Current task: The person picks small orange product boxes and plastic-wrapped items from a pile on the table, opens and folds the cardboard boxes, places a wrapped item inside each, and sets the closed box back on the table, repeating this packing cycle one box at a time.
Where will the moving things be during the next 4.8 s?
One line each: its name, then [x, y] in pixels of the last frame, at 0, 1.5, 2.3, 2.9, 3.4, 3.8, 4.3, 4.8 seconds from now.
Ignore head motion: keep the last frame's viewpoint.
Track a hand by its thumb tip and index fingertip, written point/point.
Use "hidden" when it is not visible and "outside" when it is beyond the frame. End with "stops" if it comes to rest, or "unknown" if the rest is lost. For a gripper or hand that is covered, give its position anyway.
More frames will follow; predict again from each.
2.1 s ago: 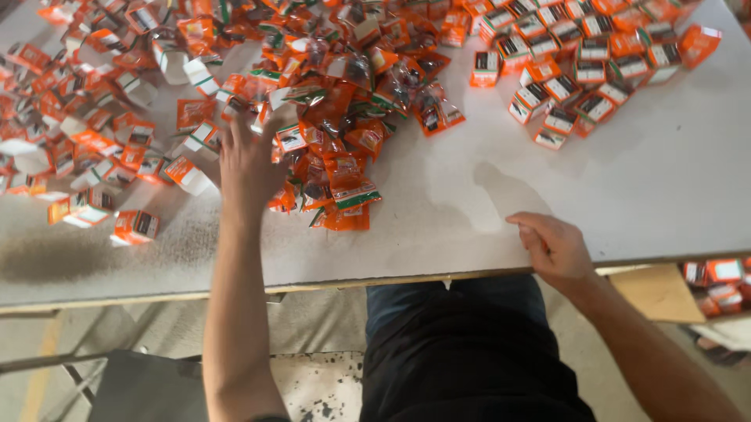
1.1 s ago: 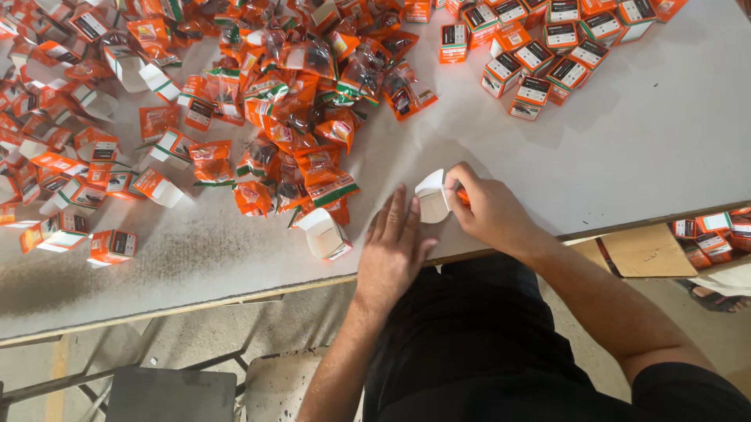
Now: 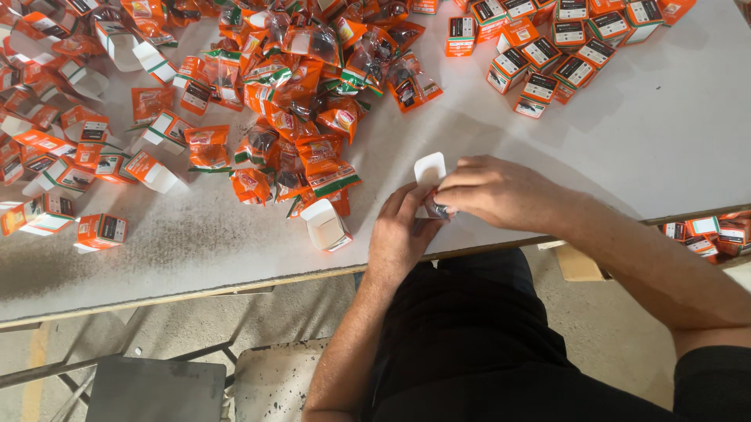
small orange cardboard box: [432, 195] [444, 201] [447, 211] [492, 96] stops
small orange cardboard box: [327, 227] [327, 227] [327, 227] [327, 227] [342, 225] [422, 200] [436, 212] [441, 205]
orange plastic-wrapped item: [331, 176] [331, 176] [331, 176] [331, 176] [413, 206] [462, 236] [476, 212] [480, 197]
left hand: [444, 222]/[430, 187] [445, 224]/[440, 201] [449, 229]/[435, 207] [339, 254]/[301, 236] [361, 243]/[334, 227] [438, 227]/[410, 195] [410, 238]/[423, 211] [419, 228]/[426, 212]
right hand: [463, 210]/[441, 202] [458, 209]/[448, 193] [455, 226]/[451, 210] [404, 156]/[400, 130] [420, 214]/[407, 192] [449, 264]/[458, 232] [476, 204]/[472, 205] [459, 192]/[462, 182]

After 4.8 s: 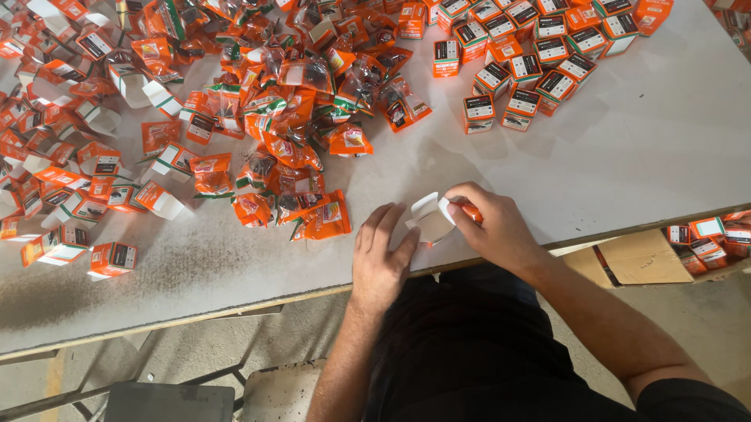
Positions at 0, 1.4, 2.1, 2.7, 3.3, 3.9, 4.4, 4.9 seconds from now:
orange plastic-wrapped item: [469, 211] [439, 217] [437, 223] hidden hidden hidden hidden hidden
left hand: [412, 243]/[417, 227] [435, 243]/[426, 208] [437, 242]/[428, 207] [433, 238]/[428, 209] [437, 236]/[427, 216] [440, 242]/[419, 215] [440, 244]/[425, 211] [431, 240]/[427, 229]
right hand: [448, 207]/[451, 197] [463, 227]/[438, 208] [441, 215]/[441, 206] [445, 227]/[437, 204] [440, 224]/[432, 207] [447, 235]/[432, 214] [447, 239]/[434, 221] [447, 238]/[435, 221]

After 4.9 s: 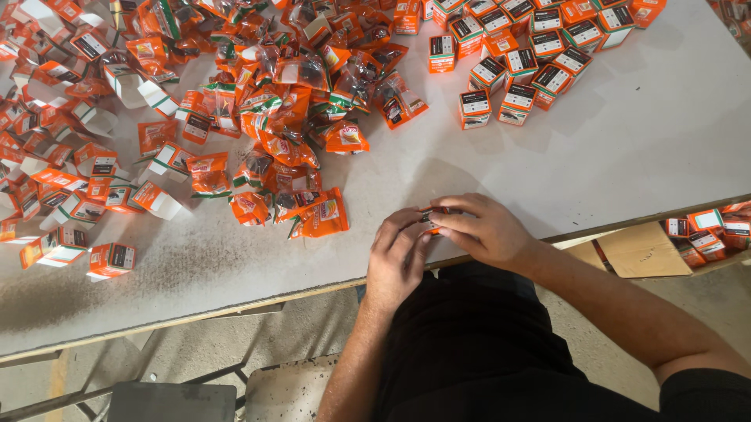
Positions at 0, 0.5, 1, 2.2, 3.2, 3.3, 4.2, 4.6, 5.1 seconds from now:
small orange cardboard box: [432, 220] [435, 222] [479, 120] stops
orange plastic-wrapped item: [346, 137] [346, 137] [346, 137] [459, 231] [449, 198] [425, 200] [427, 217] [434, 210] hidden
left hand: [429, 236]/[424, 225] [430, 260]/[431, 236] [309, 107]/[304, 92] [413, 259]/[423, 238] [434, 234]/[415, 193] [432, 236]/[415, 194] [429, 237]/[409, 207] [426, 235]/[428, 208] [430, 235]/[424, 217]
right hand: [445, 234]/[432, 217] [451, 243]/[437, 222] [378, 151]/[372, 126] [433, 217]/[444, 203] [474, 226]/[451, 208] [454, 239]/[428, 214] [435, 232]/[428, 211] [451, 215]/[457, 178] [444, 221]/[438, 202]

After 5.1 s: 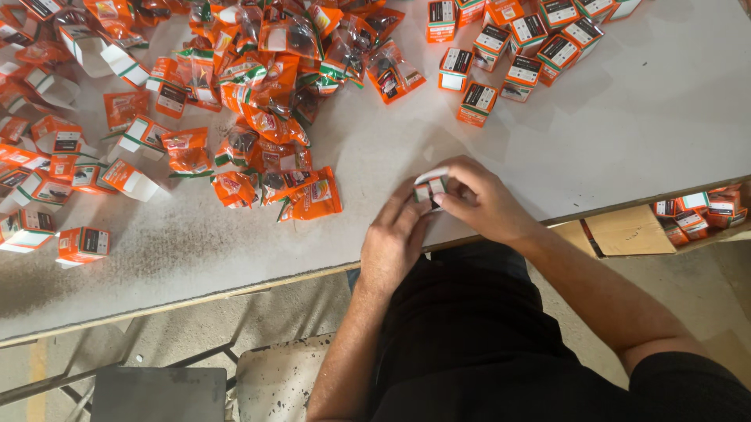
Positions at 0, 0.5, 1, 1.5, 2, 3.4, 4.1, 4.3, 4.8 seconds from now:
small orange cardboard box: [431, 193] [428, 199] [473, 121] stops
small orange cardboard box: hidden hidden hidden hidden outside [419, 180] [407, 184] [408, 181] [415, 182]
orange plastic-wrapped item: hidden hidden hidden [446, 148] [465, 214] [451, 195] [417, 179] [415, 192] [421, 189]
left hand: [429, 218]/[424, 199] [430, 218]/[414, 197] [314, 87]/[300, 53] [432, 147]/[439, 138] outside [429, 210]/[404, 162] [424, 208]/[395, 151] [425, 209]/[414, 171] [427, 205]/[410, 181]
right hand: [443, 203]/[436, 183] [435, 212]/[428, 196] [470, 159]/[465, 123] [443, 149]/[441, 109] [467, 193]/[452, 173] [439, 173]/[437, 159] [436, 204]/[412, 176] [442, 203]/[417, 182] [430, 183]/[421, 175]

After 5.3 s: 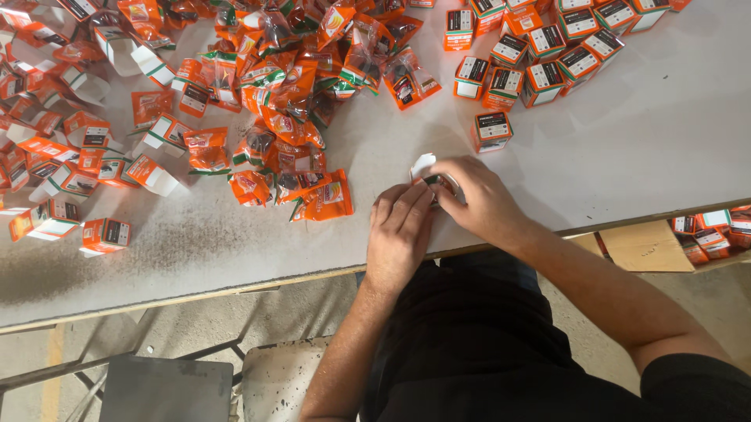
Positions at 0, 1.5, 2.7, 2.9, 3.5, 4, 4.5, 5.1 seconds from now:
small orange cardboard box: [431, 182] [436, 192] [556, 94] stops
small orange cardboard box: hidden hidden hidden hidden outside outside [427, 195] [428, 192]
orange plastic-wrapped item: hidden [392, 79] [400, 88] [423, 165] [452, 207] [458, 194] [464, 179] [457, 193]
left hand: [429, 216]/[429, 190] [437, 212]/[414, 189] [402, 118]/[393, 111] [434, 188]/[441, 179] outside outside [398, 220]/[409, 197] [436, 214]/[420, 178]
right hand: [436, 187]/[435, 169] [449, 203]/[437, 191] [502, 151]/[510, 115] [427, 199]/[430, 145] [463, 216]/[463, 211] [482, 192]/[470, 175] [444, 177]/[451, 161] [445, 209]/[455, 170]

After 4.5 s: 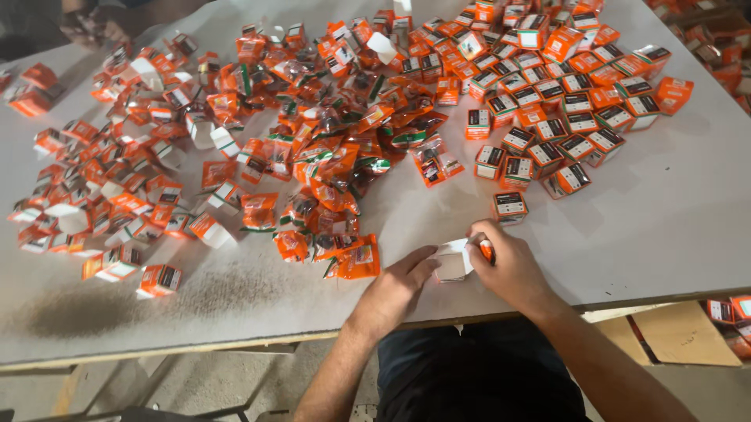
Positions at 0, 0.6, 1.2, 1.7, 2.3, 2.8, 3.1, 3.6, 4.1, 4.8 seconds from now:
small orange cardboard box: [451, 261] [451, 259] [443, 275] [456, 265] [455, 255] [459, 257] [463, 261] [467, 272] [465, 272] [474, 268]
orange plastic-wrapped item: [485, 249] [478, 262] [468, 267] [459, 272] hidden hidden hidden hidden hidden hidden
left hand: [423, 283]/[434, 262] [459, 280]/[444, 246] [461, 286]/[451, 256] [466, 287]/[450, 250] [462, 291]/[456, 260] [462, 287]/[461, 268] [463, 288]/[459, 269] [463, 290]/[448, 277] [465, 291]/[451, 267] [473, 291]/[470, 269]
right hand: [466, 247]/[472, 233] [467, 276]/[476, 241] [440, 278]/[448, 256] [461, 264]/[457, 251] [467, 275]/[457, 252] [473, 275]/[463, 256] [471, 267]/[469, 248] [478, 276]/[461, 264] [470, 284]/[465, 270] [484, 293]/[479, 280]

